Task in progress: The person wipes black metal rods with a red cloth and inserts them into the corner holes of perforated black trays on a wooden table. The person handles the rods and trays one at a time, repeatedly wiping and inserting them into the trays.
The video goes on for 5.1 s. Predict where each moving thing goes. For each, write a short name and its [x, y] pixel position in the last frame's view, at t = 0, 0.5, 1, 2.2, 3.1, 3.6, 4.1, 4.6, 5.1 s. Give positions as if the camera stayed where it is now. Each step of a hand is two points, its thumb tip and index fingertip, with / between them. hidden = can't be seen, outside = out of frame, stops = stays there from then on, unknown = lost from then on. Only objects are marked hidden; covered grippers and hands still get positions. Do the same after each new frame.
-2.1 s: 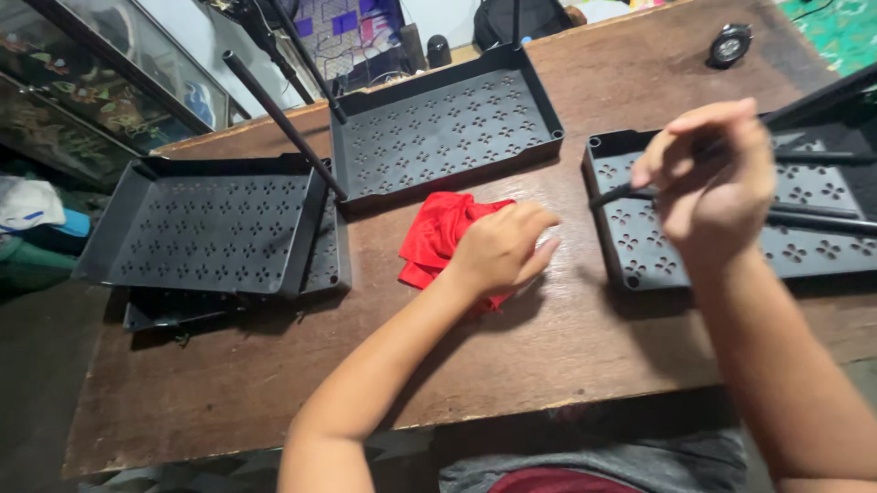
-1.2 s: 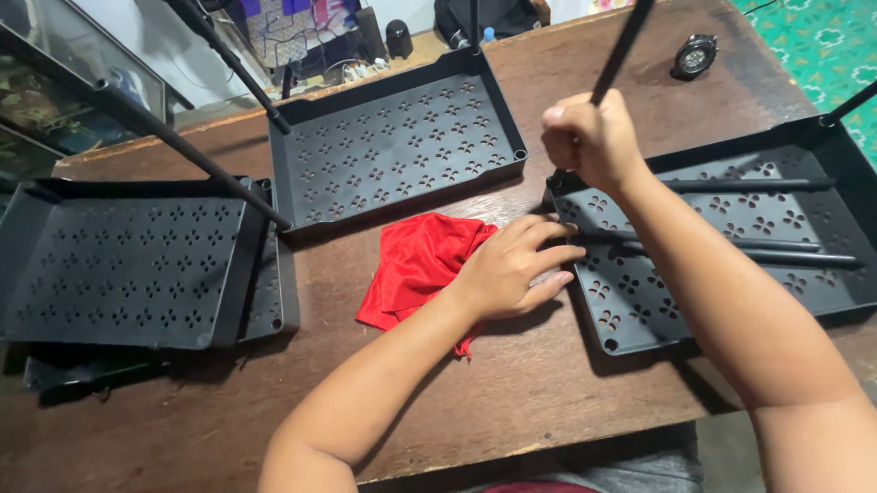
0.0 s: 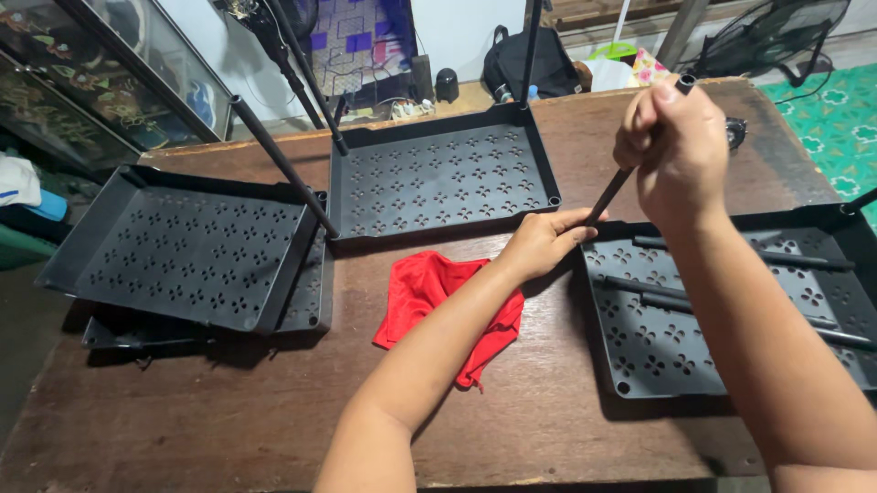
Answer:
red cloth: [438, 304] [438, 304] [438, 304] [438, 304] [438, 304] [438, 304] [414, 320] [412, 325] [382, 321]
black metal rod: [634, 153] [650, 151] [638, 165] [635, 146] [604, 178] stops
black metal rod: [754, 255] [754, 255] [754, 255] [754, 255] [754, 255] [750, 376] [465, 404] [323, 353] [333, 362]
left hand: [592, 233]/[604, 214] [594, 236]/[604, 220] [595, 248]/[591, 226] [583, 256]/[594, 218] [556, 241]/[575, 220] [513, 262]/[505, 241] [369, 281]/[382, 262] [361, 286]/[376, 267] [297, 289]/[318, 270]
right hand: [669, 94]/[656, 126] [664, 108]/[688, 143] [641, 111]/[654, 138] [616, 143]/[635, 159] [707, 333]/[708, 304] [699, 331]/[704, 312] [511, 348]/[499, 314] [414, 348]/[406, 324] [419, 375]/[424, 375]

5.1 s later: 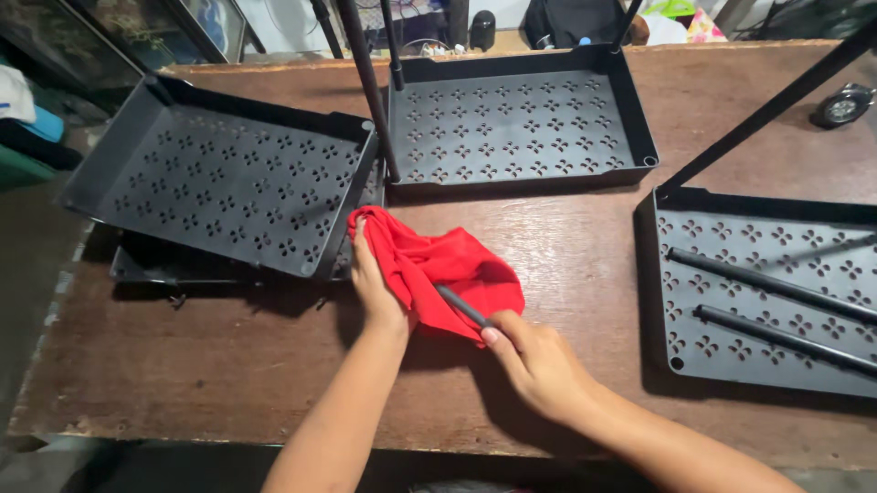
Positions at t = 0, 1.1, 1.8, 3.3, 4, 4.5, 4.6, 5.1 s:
red cloth: [438, 274] [439, 281] [494, 316] [487, 360] [470, 302] [468, 284] [470, 298] [499, 322]
black metal rod: [463, 308] [483, 332] [525, 271] [640, 274] [537, 333] [501, 347] [517, 334] outside
left hand: [354, 232]/[372, 214] [389, 261]/[387, 232] [488, 276]/[503, 277] [530, 320]/[524, 312] [408, 239]/[423, 228] [452, 264]/[441, 241] [441, 261]/[434, 250] [523, 308]/[516, 275]
right hand: [488, 332]/[490, 333] [500, 332]/[507, 366] [554, 303]/[536, 270] [711, 212]/[660, 216] [547, 341]/[556, 316] [512, 342]/[507, 361] [523, 346]/[532, 342] [847, 348]/[847, 320]

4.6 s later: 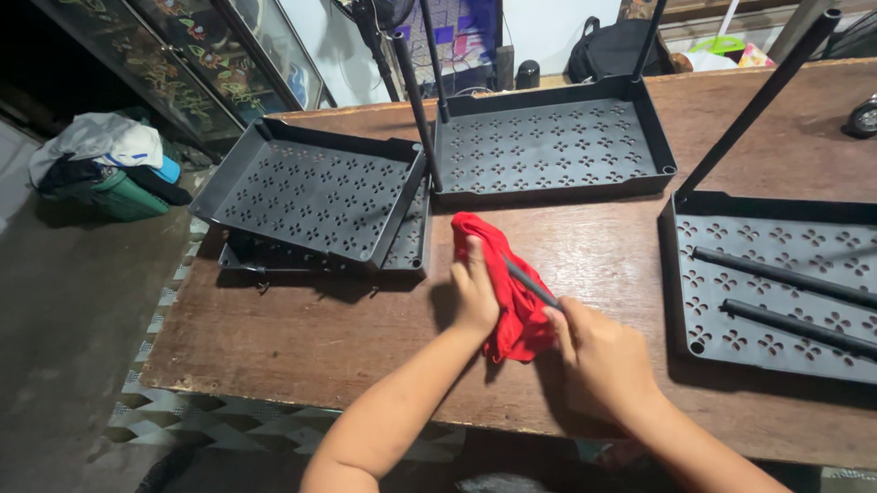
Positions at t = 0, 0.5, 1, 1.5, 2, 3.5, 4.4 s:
red cloth: [507, 294] [530, 294] [812, 310] [809, 299] [820, 308] stops
black metal rod: [537, 290] outside outside outside outside outside outside
left hand: [480, 257]/[475, 250] [545, 275]/[539, 248] [863, 323]/outside outside outside outside outside
right hand: [549, 316]/[558, 317] [850, 312]/[850, 287] outside outside outside outside outside

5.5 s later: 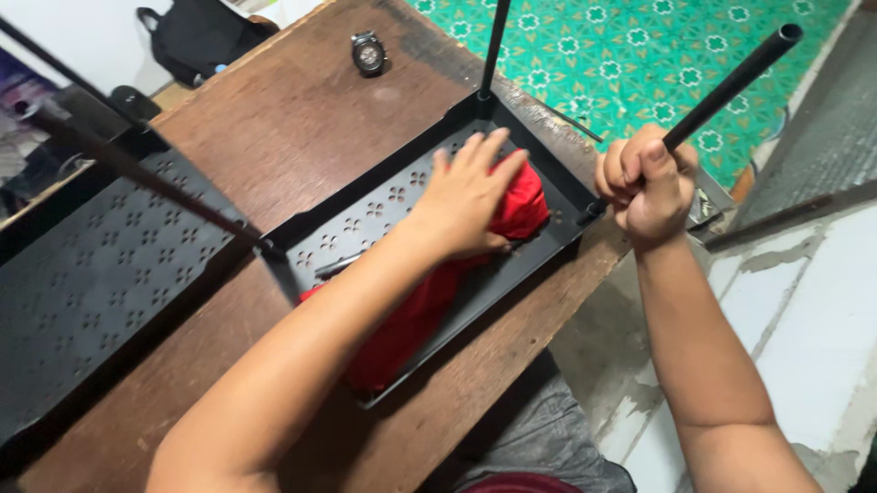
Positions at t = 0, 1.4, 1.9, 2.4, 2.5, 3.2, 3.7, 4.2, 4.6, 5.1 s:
red cloth: [438, 281] outside outside stops
black metal rod: [688, 126] outside stops
black metal rod: hidden [408, 221] [392, 283] [381, 310] [385, 303] [369, 306] [394, 252] [351, 353] [353, 384] [337, 437]
left hand: [501, 245]/[522, 156] [242, 407]/[225, 369] [295, 361]/[270, 332] [314, 360]/[302, 343] [316, 358]/[305, 343] [337, 370]/[320, 365] [358, 381]/[352, 361] [380, 405]/[358, 372] [381, 404]/[365, 375] [382, 404]/[378, 383]
right hand: [663, 145]/[636, 181] [426, 214]/[416, 200] [424, 260]/[410, 248] [424, 261]/[416, 249] [424, 258]/[420, 247] [425, 244]/[426, 236] [409, 220]/[403, 237] [375, 340]/[398, 353] [371, 381]/[398, 377] [367, 436]/[395, 399]

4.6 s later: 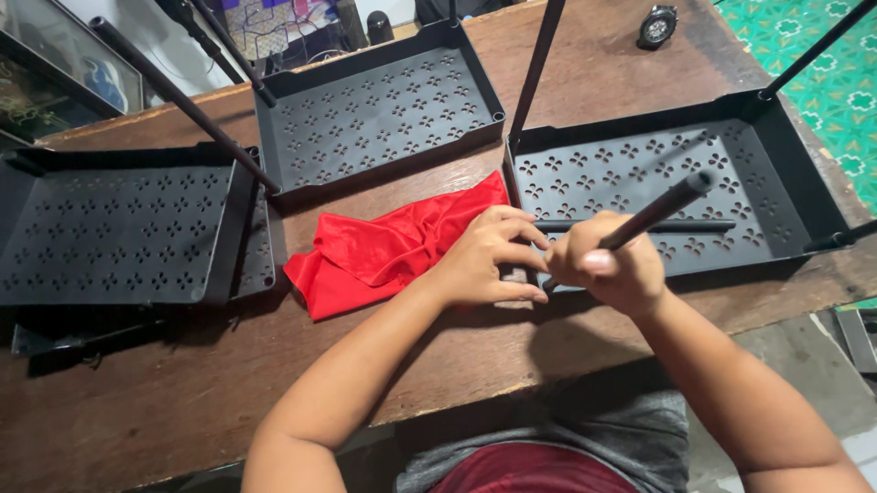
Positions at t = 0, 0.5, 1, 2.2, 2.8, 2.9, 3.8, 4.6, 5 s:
red cloth: [391, 249] [391, 249] [391, 249] [391, 249] [391, 249] [391, 249] [384, 341] outside outside
black metal rod: [630, 230] [594, 262] [596, 247] [570, 265] stops
black metal rod: [644, 226] [644, 226] [644, 226] [644, 226] [636, 239] [649, 233] [464, 337] [38, 372] outside
left hand: [539, 301]/[541, 270] [532, 305]/[539, 287] [536, 305]/[541, 285] [527, 302]/[531, 284] [517, 310]/[523, 291] [513, 311]/[518, 292] [359, 319]/[359, 283] [101, 447]/[117, 433] [138, 432]/[125, 437]
right hand: [593, 258]/[596, 276] [571, 294]/[584, 291] [584, 256]/[580, 258] [608, 213]/[592, 188] [637, 232]/[638, 219] [650, 228]/[653, 213] [523, 359]/[514, 331] [250, 303]/[255, 276] [185, 344]/[176, 287]

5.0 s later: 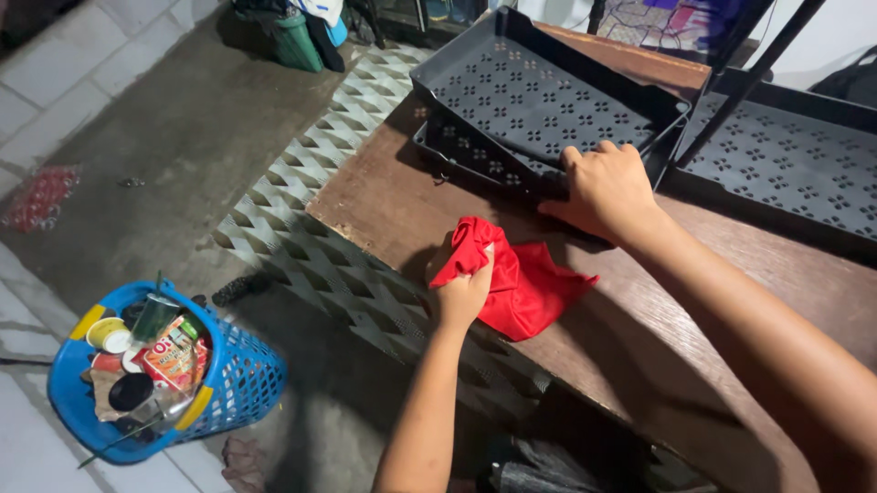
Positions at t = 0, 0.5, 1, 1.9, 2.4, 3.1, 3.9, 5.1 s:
red cloth: [510, 281] [512, 277] [518, 277] [514, 275] [516, 274] [516, 274] [500, 274] outside
perforated black tray: [548, 103] [588, 22] [534, 74] [538, 97] [552, 93] [578, 21] [582, 97] [751, 168]
left hand: [489, 245]/[479, 242] [487, 249]/[483, 246] [488, 247]/[484, 247] [484, 248]/[481, 247] [483, 247]/[481, 246] [477, 251]/[476, 249] [460, 246]/[459, 244] outside
right hand: [543, 212]/[575, 167] [616, 84]/[632, 36] [588, 169]/[603, 137] [548, 190]/[583, 150] [573, 169]/[592, 160] [604, 116]/[635, 103] [556, 184]/[580, 182] outside

